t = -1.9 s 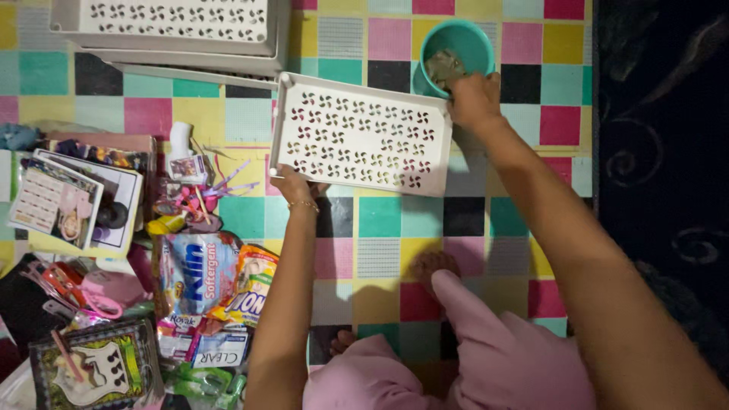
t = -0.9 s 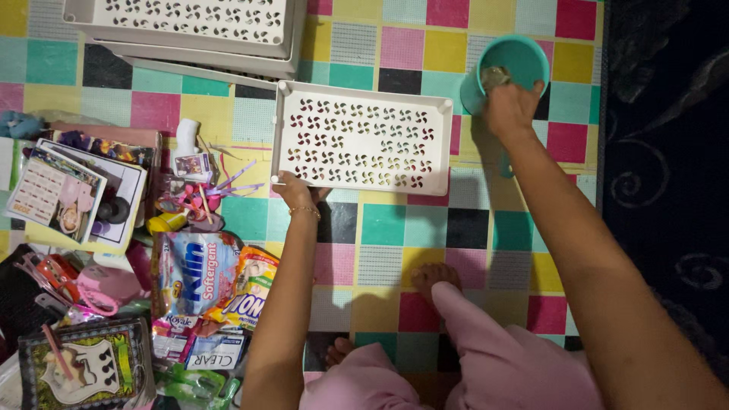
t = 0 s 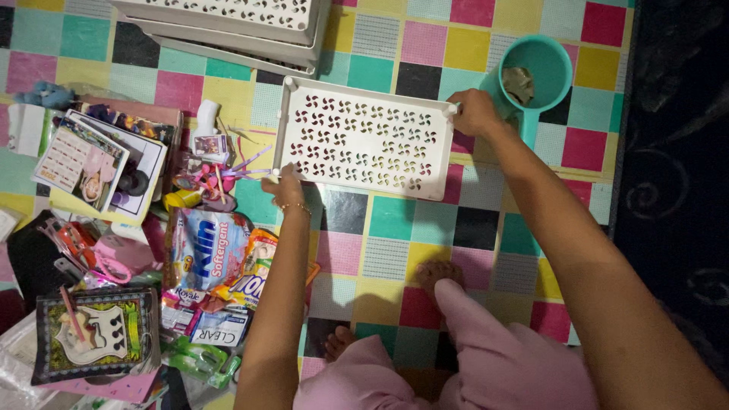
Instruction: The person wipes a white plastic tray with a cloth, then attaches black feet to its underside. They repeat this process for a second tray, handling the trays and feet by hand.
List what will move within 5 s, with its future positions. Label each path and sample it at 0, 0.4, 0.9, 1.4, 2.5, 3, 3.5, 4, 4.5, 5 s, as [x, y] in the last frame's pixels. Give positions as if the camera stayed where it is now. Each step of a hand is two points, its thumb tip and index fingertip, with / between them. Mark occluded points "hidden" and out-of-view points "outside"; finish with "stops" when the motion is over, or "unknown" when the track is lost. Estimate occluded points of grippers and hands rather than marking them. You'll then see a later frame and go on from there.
white perforated plastic tray: [364, 139] [361, 153] [358, 152] [370, 169] [367, 166] [367, 166] [368, 163] stops
left hand: [289, 165]/[262, 179] [312, 159]/[273, 137] [344, 171]/[329, 142] [357, 186]/[339, 158] [352, 185]/[335, 156] [351, 187]/[336, 156] stops
right hand: [452, 118]/[448, 105] [442, 119]/[435, 102] [462, 108]/[456, 103] [426, 168]/[426, 148] [407, 162]/[401, 157] [410, 149]/[407, 150] [397, 152]/[409, 145] [408, 137]/[404, 139] [398, 139]/[397, 144] [389, 132]/[400, 135]

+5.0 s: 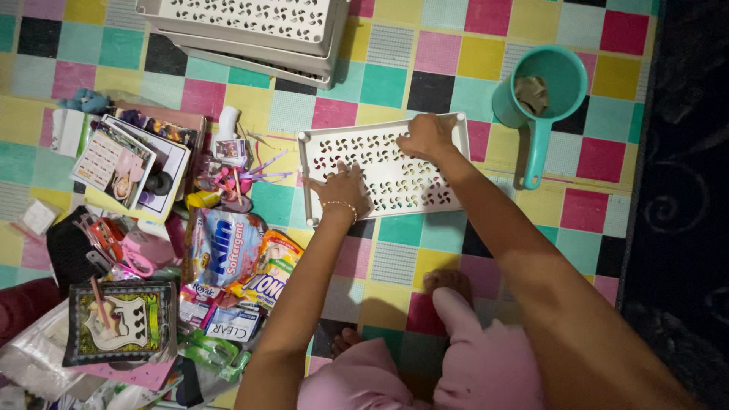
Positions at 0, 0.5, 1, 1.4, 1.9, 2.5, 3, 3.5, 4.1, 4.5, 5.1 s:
white perforated plastic tray: [385, 169] [384, 169] [375, 161] [374, 158] [368, 159] [343, 152] [358, 137] [330, 144] [381, 132] [364, 129] [325, 157]
black caster foot: hidden hidden hidden hidden hidden hidden [311, 224] [325, 223] [342, 223] [317, 216] [291, 247]
left hand: [362, 198]/[353, 168] [360, 194]/[350, 162] [358, 196]/[344, 155] [356, 196]/[341, 151] [355, 200]/[336, 154] [271, 177]/[257, 159] [281, 202]/[277, 196] [239, 197]/[235, 193] [313, 200]/[309, 207] [282, 195]/[282, 195] [245, 232]/[246, 232]
right hand: [406, 143]/[417, 145] [426, 123]/[419, 130] [463, 100]/[453, 95] [434, 141]/[423, 135] [429, 124]/[424, 122] [407, 166]/[403, 157] [417, 112]/[421, 100] [402, 146]/[404, 134] [449, 103]/[452, 91] [435, 107]/[440, 99] [389, 131]/[393, 126]

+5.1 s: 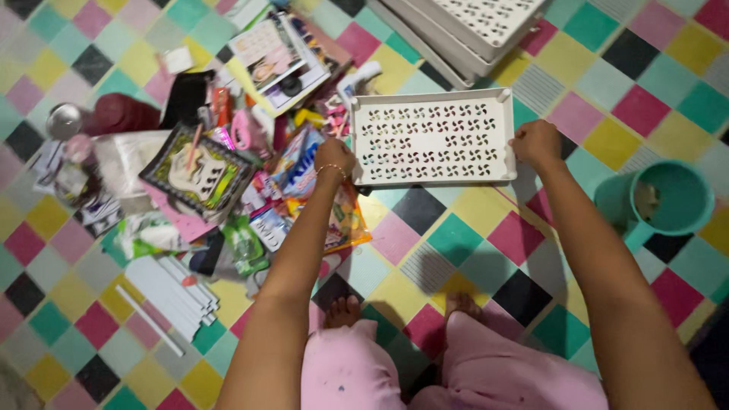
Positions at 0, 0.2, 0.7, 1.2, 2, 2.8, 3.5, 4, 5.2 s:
white perforated plastic tray: [433, 138] [425, 141] [441, 141] [452, 148] [453, 135] stops
white perforated plastic tray: [484, 17] [484, 17] [484, 17] [489, 3] [471, 32] stops
bunch of white rods: hidden hidden hidden hidden hidden hidden [170, 304] [158, 308] [138, 336]
black caster foot: [364, 190] [364, 201] [380, 205] [384, 211] [388, 207] stops
left hand: [347, 152]/[347, 153] [342, 169]/[339, 170] [361, 172]/[356, 165] [368, 171]/[366, 164] [358, 208]/[349, 195] [243, 301]/[239, 298] [175, 340]/[164, 336] [176, 328]/[175, 321] [155, 338]/[165, 324]
right hand: [510, 142]/[515, 141] [505, 143]/[501, 129] [524, 107]/[533, 86] [515, 9]/[528, 8] [430, 67]/[434, 47] [221, 278]/[218, 278] [198, 318]/[190, 293] [183, 312]/[196, 287] [186, 350]/[188, 345]

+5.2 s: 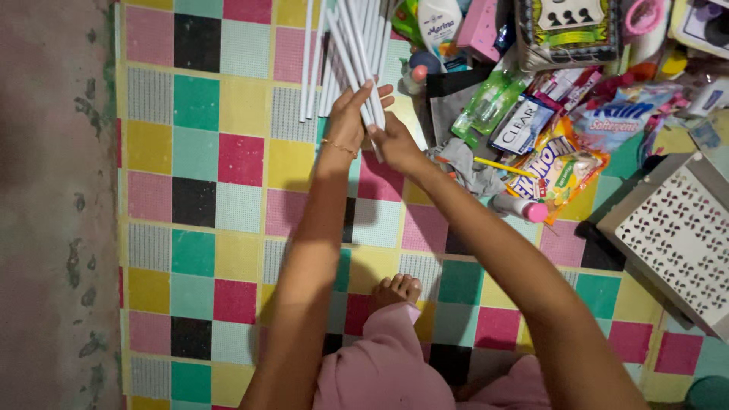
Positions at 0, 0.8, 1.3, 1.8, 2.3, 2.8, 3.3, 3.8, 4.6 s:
white perforated plastic tray: [678, 237] [678, 237] [678, 237] [678, 237] [678, 237] [678, 237] [678, 237] [678, 237] outside
bunch of white rods: [358, 66] [633, 140] outside outside outside outside outside outside outside
left hand: [367, 87]/[376, 82] [644, 166]/[651, 149] outside outside outside outside outside outside outside
right hand: [371, 129]/[370, 123] [608, 230]/[598, 226] outside outside outside outside outside outside outside

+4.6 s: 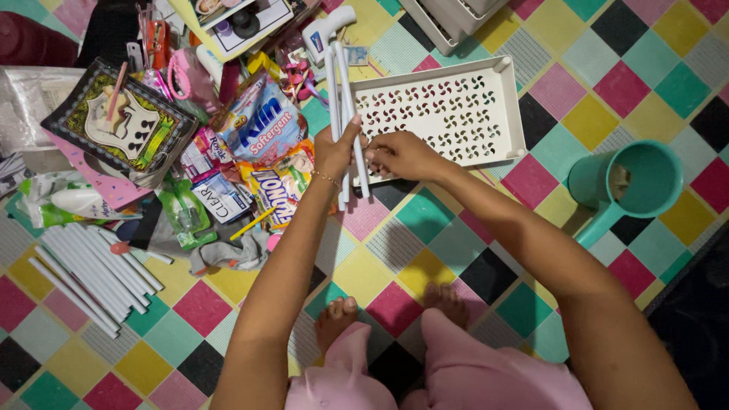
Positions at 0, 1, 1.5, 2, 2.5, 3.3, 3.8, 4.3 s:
white perforated plastic tray: [436, 118] [443, 101] [435, 93] [429, 89] [433, 85] [447, 97] stops
bunch of white rods: [344, 125] [321, 143] [335, 142] [333, 132] [327, 130] [327, 142] [328, 132] [325, 131]
black caster foot: [358, 196] [358, 196] [358, 196] [357, 158] [341, 129] [343, 140] [354, 134] [363, 131]
left hand: [357, 119]/[359, 132] [340, 146]/[332, 142] [359, 144]/[350, 142] [357, 143]/[351, 137] [349, 136]/[337, 126] [349, 142]/[339, 139] [347, 134]/[344, 130] [337, 142]/[322, 135]
right hand: [370, 156]/[369, 161] [386, 151]/[390, 145] [376, 143]/[378, 129] [365, 130]/[366, 118] [372, 124]/[372, 111] [370, 162]/[377, 149] [352, 120]/[353, 115] [365, 111]/[361, 121]

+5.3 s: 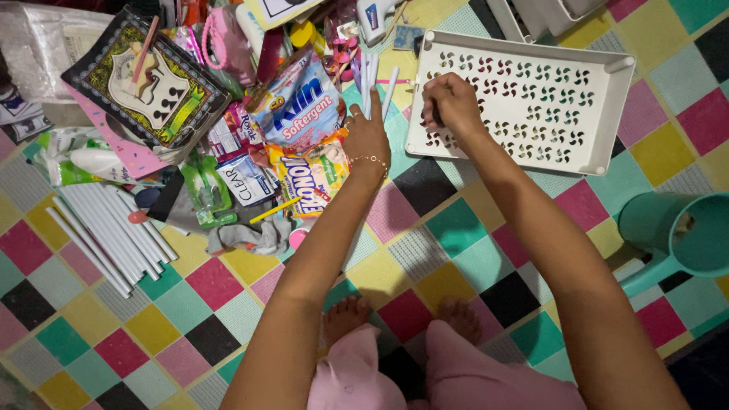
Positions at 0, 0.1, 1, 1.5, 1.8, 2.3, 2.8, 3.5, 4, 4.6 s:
white perforated plastic tray: [519, 102] [519, 102] [523, 116] [531, 128] [540, 135] [542, 134] [540, 132] [541, 136] [537, 142] [540, 152]
bunch of white rods: [367, 108] [366, 106] [371, 91] stops
black caster foot: [436, 114] [440, 92] [439, 120] [461, 129] [473, 110] [479, 108] [473, 110] [449, 144] [436, 161] [445, 85]
black caster foot: hidden hidden [417, 69] [422, 75] [426, 82] [426, 87] [414, 102] [413, 109] [410, 108] [414, 100]
left hand: [371, 133]/[370, 86] [380, 138]/[369, 90] [404, 104]/[394, 84] [422, 81]/[421, 67] [429, 85]/[438, 74] [427, 85]/[432, 77] [431, 104]/[422, 97] [409, 122]/[404, 97] [410, 119]/[407, 100] [411, 112]/[408, 91]
right hand: [430, 86]/[428, 91] [420, 85]/[428, 90] [423, 115]/[426, 94] [442, 123]/[449, 106] [444, 112]/[463, 110] [456, 103]/[475, 110] [450, 105]/[468, 111] [436, 142]/[444, 140] [426, 161]/[438, 159] [431, 99]/[437, 75]

